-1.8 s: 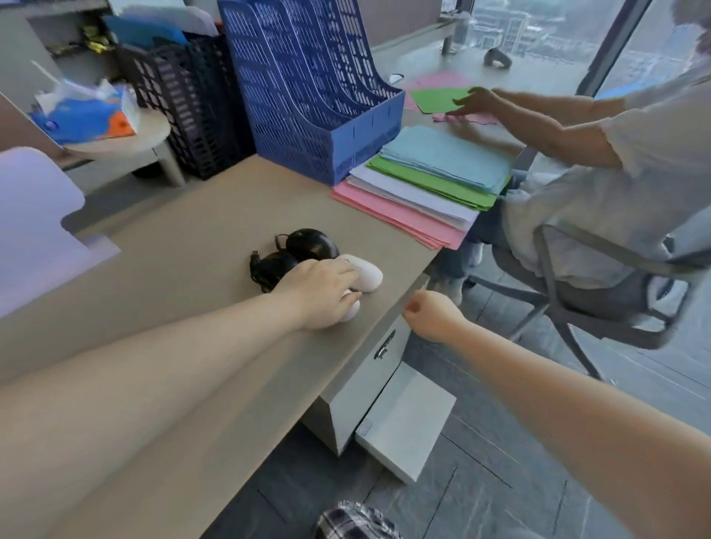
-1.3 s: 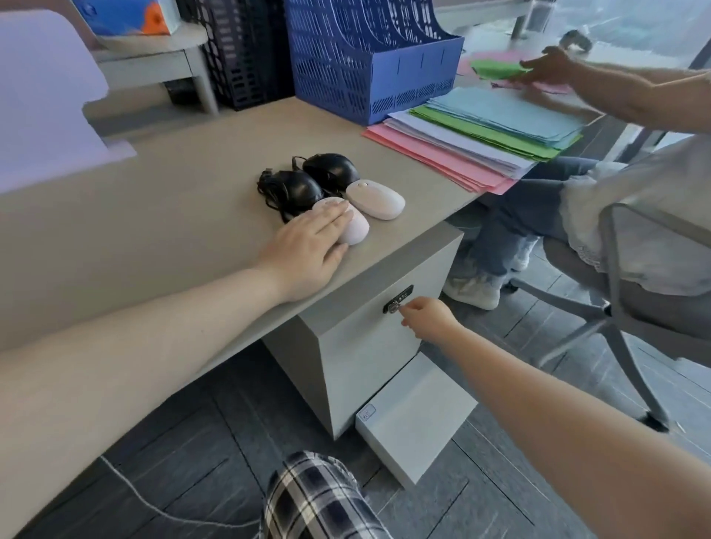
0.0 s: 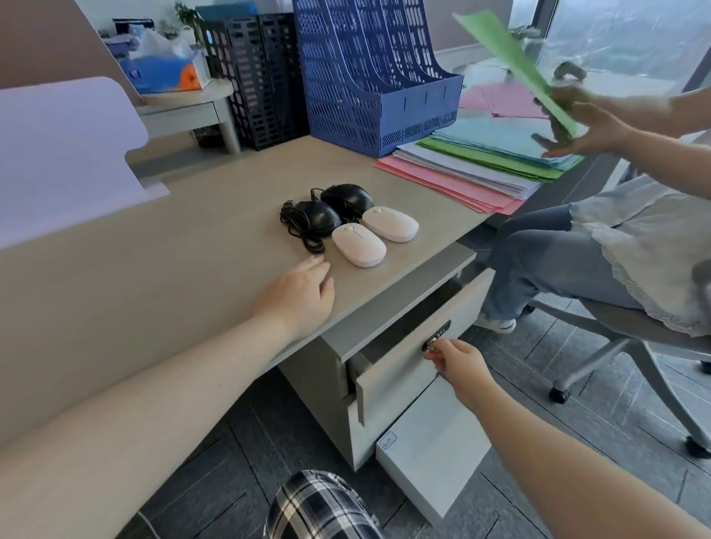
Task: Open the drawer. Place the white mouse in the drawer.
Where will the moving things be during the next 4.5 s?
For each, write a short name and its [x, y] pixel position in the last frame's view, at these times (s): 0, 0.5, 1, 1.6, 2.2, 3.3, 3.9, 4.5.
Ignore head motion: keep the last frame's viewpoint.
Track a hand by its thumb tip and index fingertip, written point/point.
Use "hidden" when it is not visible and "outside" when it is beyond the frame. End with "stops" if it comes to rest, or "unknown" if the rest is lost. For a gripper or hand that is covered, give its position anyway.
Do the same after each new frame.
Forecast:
desk cabinet drawer: [420, 342] [438, 356] [461, 388] [482, 406] stops
white mouse: [359, 244] [359, 244] [359, 244] [359, 244] [361, 243] [458, 329] [409, 354] [416, 356]
white mouse: [390, 223] [390, 223] [390, 223] [390, 223] [389, 223] [487, 298] [426, 334] [423, 332]
left hand: [327, 277]/[327, 259] [326, 279]/[328, 261] [325, 278]/[328, 261] [325, 277]/[327, 262] [389, 263]/[343, 227] [496, 353]/[444, 287] [435, 362]/[397, 317] [440, 369]/[401, 316]
right hand: [434, 346]/[429, 354] [471, 366]/[456, 362] [529, 392]/[528, 406] [519, 393]/[529, 409] [406, 237]/[403, 219] [489, 311]/[498, 279] [425, 345]/[435, 320] [428, 338]/[432, 321]

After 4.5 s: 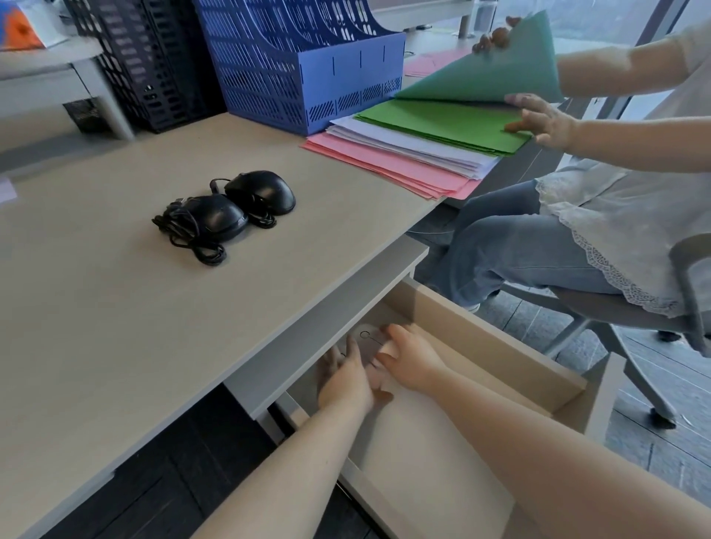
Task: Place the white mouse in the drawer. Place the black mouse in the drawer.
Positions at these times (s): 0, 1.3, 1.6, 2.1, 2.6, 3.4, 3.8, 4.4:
white mouse: [368, 376] [349, 377] stops
black wired mouse: [211, 218] [218, 214] [214, 212] [225, 226] [241, 247] [410, 333] [426, 407] [420, 434]
black wired mouse: [260, 193] [261, 190] [254, 186] [276, 185] [294, 200] [446, 270] [451, 352] [430, 381]
left hand: [394, 393]/[346, 330] [252, 224]/[195, 200] [246, 222]/[194, 187] [252, 238]/[216, 194] [260, 266]/[248, 228] [427, 365]/[408, 303] [449, 442]/[417, 381] [445, 463]/[411, 413]
right hand: [379, 354]/[385, 331] [255, 198]/[278, 168] [239, 199]/[261, 163] [267, 189]/[290, 161] [285, 206]/[307, 174] [437, 286]/[451, 241] [448, 367]/[454, 321] [428, 401]/[427, 363]

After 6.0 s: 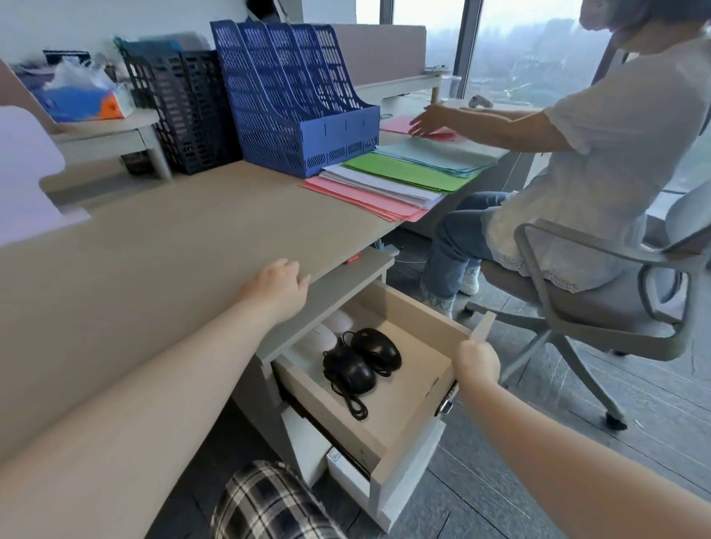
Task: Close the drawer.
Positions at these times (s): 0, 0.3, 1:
desk cabinet drawer: [389, 372] [359, 348] [330, 323]
left hand: [304, 276]/[292, 274] [308, 263]/[303, 250] [306, 252]/[309, 238]
right hand: [471, 347]/[465, 356] [414, 323]/[403, 330] [354, 317]/[342, 320]

